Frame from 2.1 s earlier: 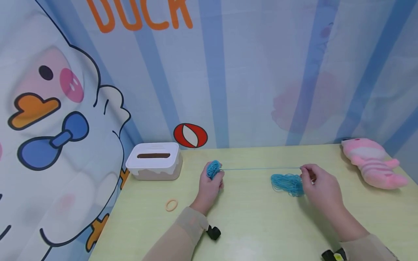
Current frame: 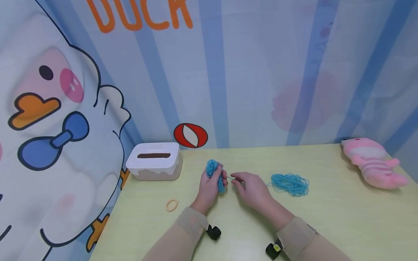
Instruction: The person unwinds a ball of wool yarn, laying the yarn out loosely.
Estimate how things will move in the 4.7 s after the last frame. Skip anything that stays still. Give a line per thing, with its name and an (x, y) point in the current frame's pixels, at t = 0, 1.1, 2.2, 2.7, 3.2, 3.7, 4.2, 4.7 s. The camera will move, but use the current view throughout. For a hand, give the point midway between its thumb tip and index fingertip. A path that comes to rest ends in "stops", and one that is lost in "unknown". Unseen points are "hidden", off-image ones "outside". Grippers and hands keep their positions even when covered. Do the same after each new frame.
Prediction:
right hand: (230, 175) (280, 164) (295, 168) (300, 171) (288, 172) (232, 171) (235, 171) (256, 165)

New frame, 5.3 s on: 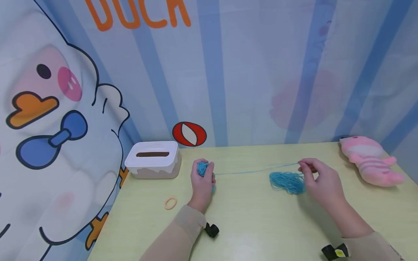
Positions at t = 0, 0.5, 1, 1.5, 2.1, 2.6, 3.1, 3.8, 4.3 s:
ball of blue yarn: (204, 172) (208, 172) (208, 172) (208, 171) (212, 174) (216, 175) (216, 172) (215, 173) (210, 169)
loose pile of blue yarn: (287, 182) (287, 182) (285, 181) (275, 168) (278, 165) stops
left hand: (210, 159) (214, 161) (213, 161) (213, 161) (214, 160) (213, 157) (221, 161) (218, 162) (215, 160)
right hand: (291, 162) (289, 176) (279, 182) (272, 169) (239, 168) (222, 176) (230, 177) (258, 172) (282, 168)

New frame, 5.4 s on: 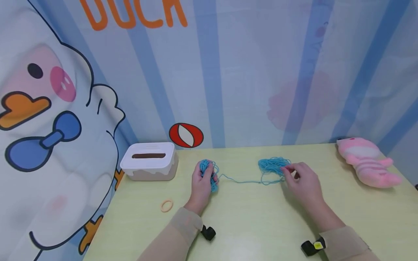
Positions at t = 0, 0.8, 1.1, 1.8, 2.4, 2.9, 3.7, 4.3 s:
right hand: (276, 167) (222, 172) (229, 174) (268, 168) (286, 168) (285, 174) (228, 173) (227, 174)

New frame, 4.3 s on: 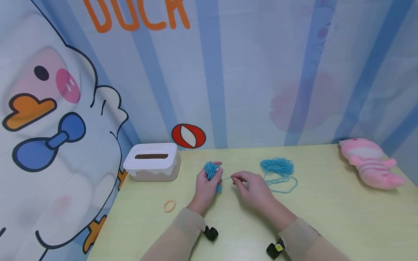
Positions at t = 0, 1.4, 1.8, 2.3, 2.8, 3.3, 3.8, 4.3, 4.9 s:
right hand: (230, 175) (288, 168) (287, 175) (259, 168) (226, 172) (238, 166) (258, 166) (280, 165) (292, 168)

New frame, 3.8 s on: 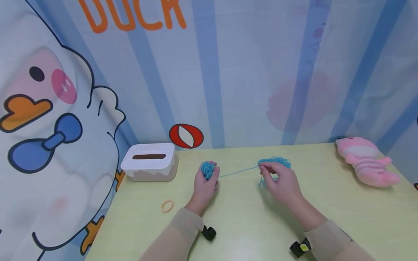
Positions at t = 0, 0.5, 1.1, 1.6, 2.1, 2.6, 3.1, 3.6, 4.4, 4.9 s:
right hand: (255, 165) (277, 164) (290, 166) (276, 167) (226, 163) (226, 166) (249, 157) (278, 160) (262, 168) (222, 181)

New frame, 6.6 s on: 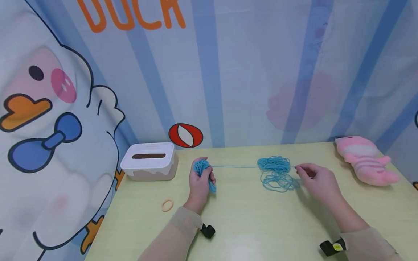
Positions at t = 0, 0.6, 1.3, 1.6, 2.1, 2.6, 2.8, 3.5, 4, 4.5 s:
right hand: (288, 165) (283, 164) (224, 167) (225, 170) (257, 165) (282, 163) (288, 165) (262, 169) (222, 172) (223, 174)

